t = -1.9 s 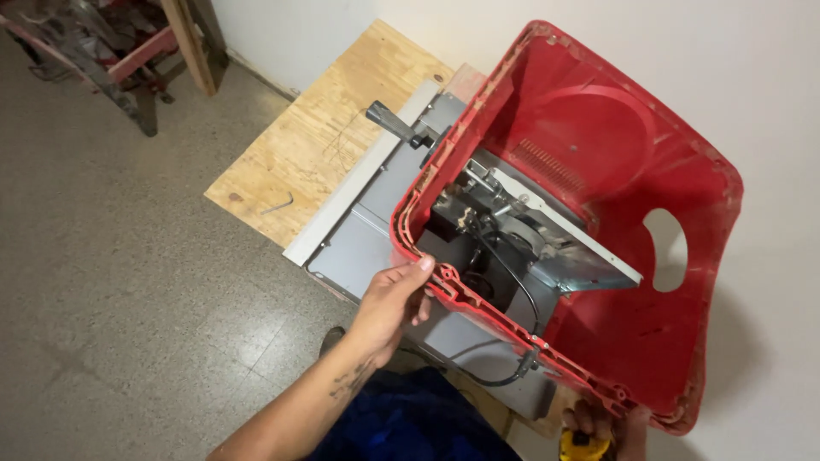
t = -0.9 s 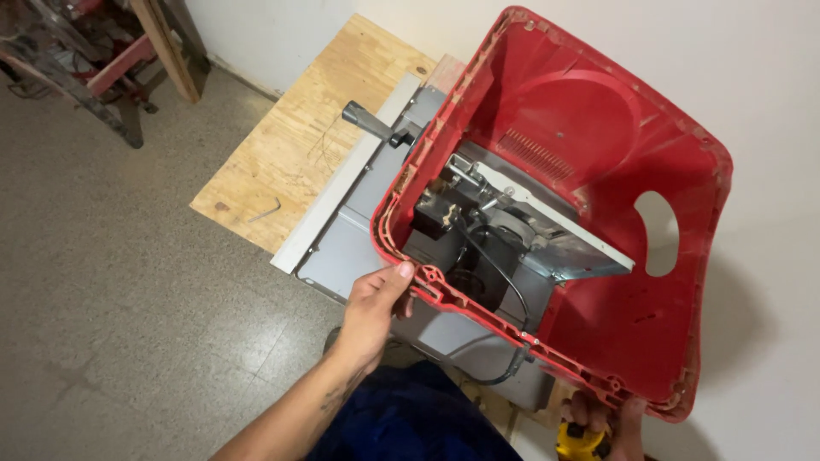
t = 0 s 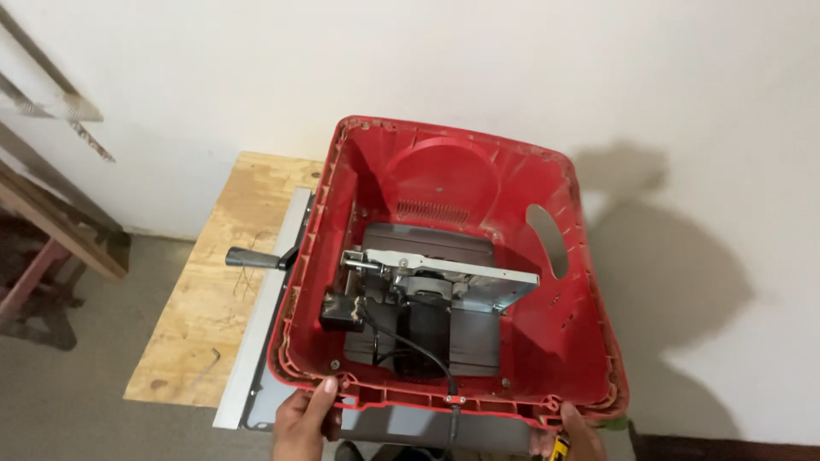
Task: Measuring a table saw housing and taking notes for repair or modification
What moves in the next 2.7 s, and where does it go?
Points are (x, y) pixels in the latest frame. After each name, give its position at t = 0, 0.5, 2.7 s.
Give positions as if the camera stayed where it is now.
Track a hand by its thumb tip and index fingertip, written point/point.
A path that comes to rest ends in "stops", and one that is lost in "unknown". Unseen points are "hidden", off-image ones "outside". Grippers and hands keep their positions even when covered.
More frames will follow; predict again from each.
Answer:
right hand: (569, 394)/(558, 384) (533, 455)/(567, 406) unknown

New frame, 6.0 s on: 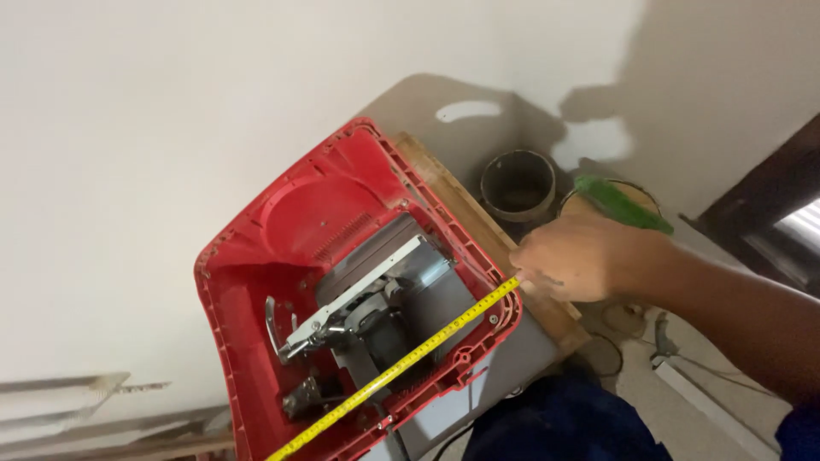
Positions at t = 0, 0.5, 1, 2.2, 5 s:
yellow tape measure: (515, 282) (522, 272) (529, 286) (518, 432) hidden
right hand: (514, 282)/(551, 277) (522, 276)/(555, 275) (541, 275)/(542, 272) (494, 378)/(489, 404) outside

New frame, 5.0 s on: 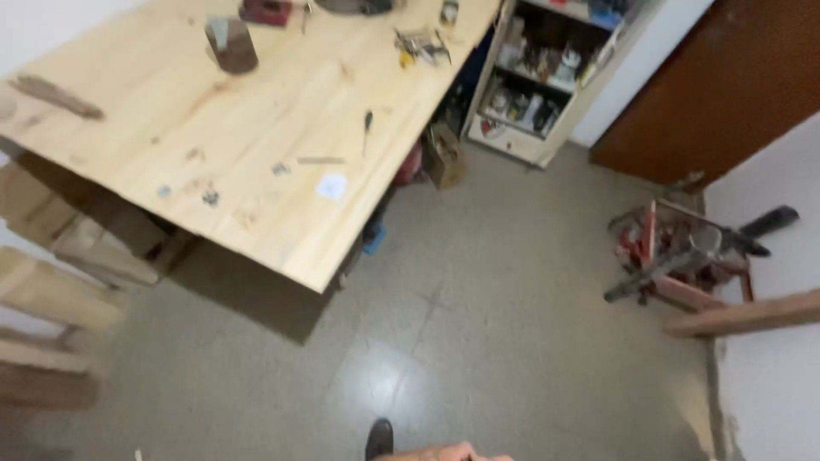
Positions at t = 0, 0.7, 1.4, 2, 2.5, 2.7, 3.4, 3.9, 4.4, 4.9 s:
yellow tape measure: hidden (375, 262) hidden hidden hidden hidden (310, 188) stops
black pencil: (322, 160) (322, 160) (313, 154) (332, 136) (342, 150) (339, 149) stops
left hand: outside/(481, 442) (380, 262)/(375, 263) (323, 186)/(321, 183) (320, 183)/(320, 189) (329, 185)/(324, 188) (329, 185)/(323, 190) (329, 181)/(323, 187) stops
right hand: (482, 450)/(475, 434) (418, 266)/(415, 269) (326, 149)/(322, 148) (324, 150)/(327, 146) (331, 160)/(335, 155) (328, 161)/(331, 156) stops

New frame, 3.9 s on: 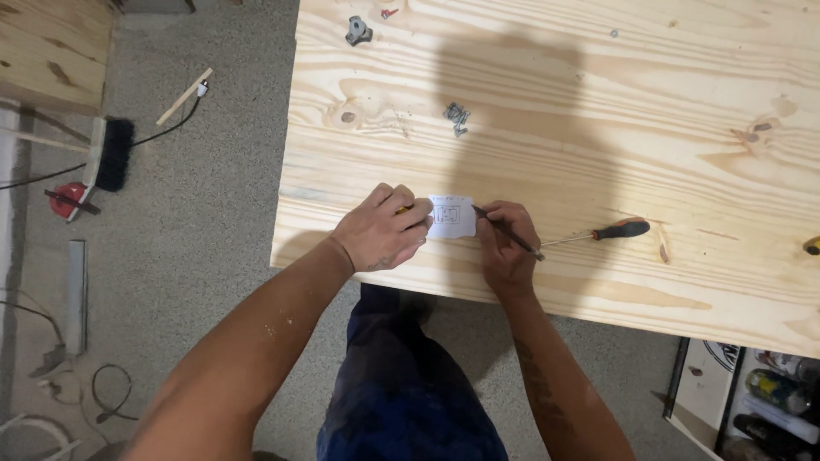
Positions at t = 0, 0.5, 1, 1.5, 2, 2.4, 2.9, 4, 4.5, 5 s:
black pencil: (509, 232) (507, 231) (490, 236) (499, 230) (493, 230) (489, 233) (478, 236) (492, 231) (491, 230) (511, 212)
right hand: (482, 216)/(493, 219) (479, 219)/(492, 222) (462, 224)/(471, 226) (476, 218)/(485, 221) (468, 216)/(477, 220) (463, 219)/(471, 222) (455, 225)/(454, 224) (466, 219)/(476, 222) (468, 217)/(475, 220) (476, 205)/(490, 207)

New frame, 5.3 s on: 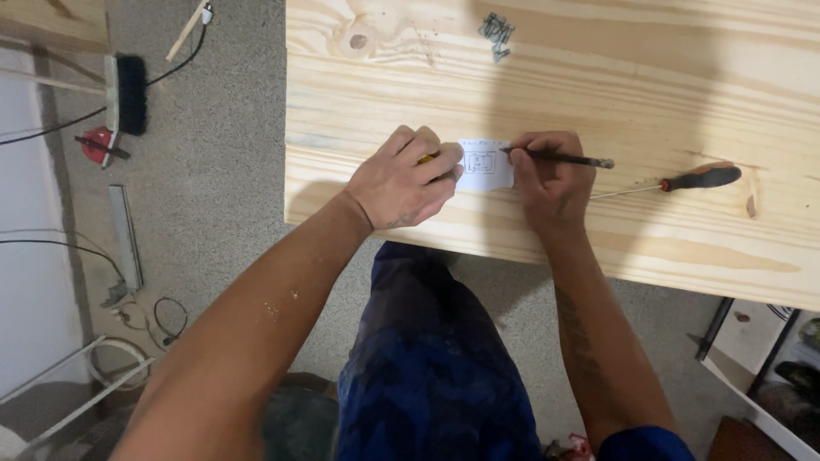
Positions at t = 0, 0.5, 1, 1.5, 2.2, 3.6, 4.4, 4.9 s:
black pencil: (557, 156) (554, 160) (559, 162) (554, 162) (556, 165) (551, 168) (565, 164) (516, 148)
left hand: (458, 187)/(448, 179) (457, 186)/(447, 181) (456, 185)/(446, 178) (456, 185)/(444, 180) (455, 184)/(446, 177) (448, 178)/(449, 165) (448, 173)/(451, 163) (442, 171)/(449, 163)
right hand: (515, 146)/(533, 152) (512, 148)/(531, 156) (520, 146)/(537, 155) (511, 149)/(529, 158) (512, 151)/(532, 161) (510, 161)/(521, 168) (517, 156)/(536, 162) (474, 145)/(488, 144)

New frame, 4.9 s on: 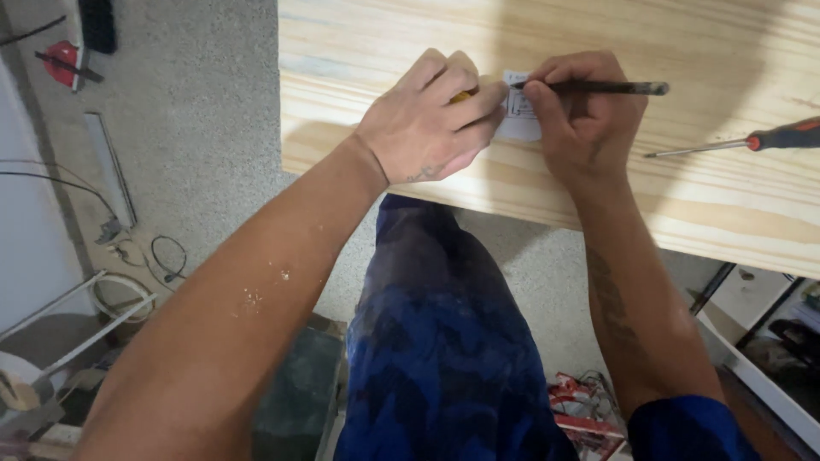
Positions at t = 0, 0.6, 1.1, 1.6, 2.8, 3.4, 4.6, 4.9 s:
black pencil: (591, 87) (592, 87) (613, 92) (635, 96) (627, 98) (607, 92) (652, 115) (637, 126)
right hand: (531, 79)/(552, 80) (531, 79)/(554, 80) (552, 75)/(573, 81) (579, 76)/(598, 84) (567, 81)/(591, 86) (550, 74)/(565, 79) (596, 87)/(611, 94) (587, 96)/(601, 104)

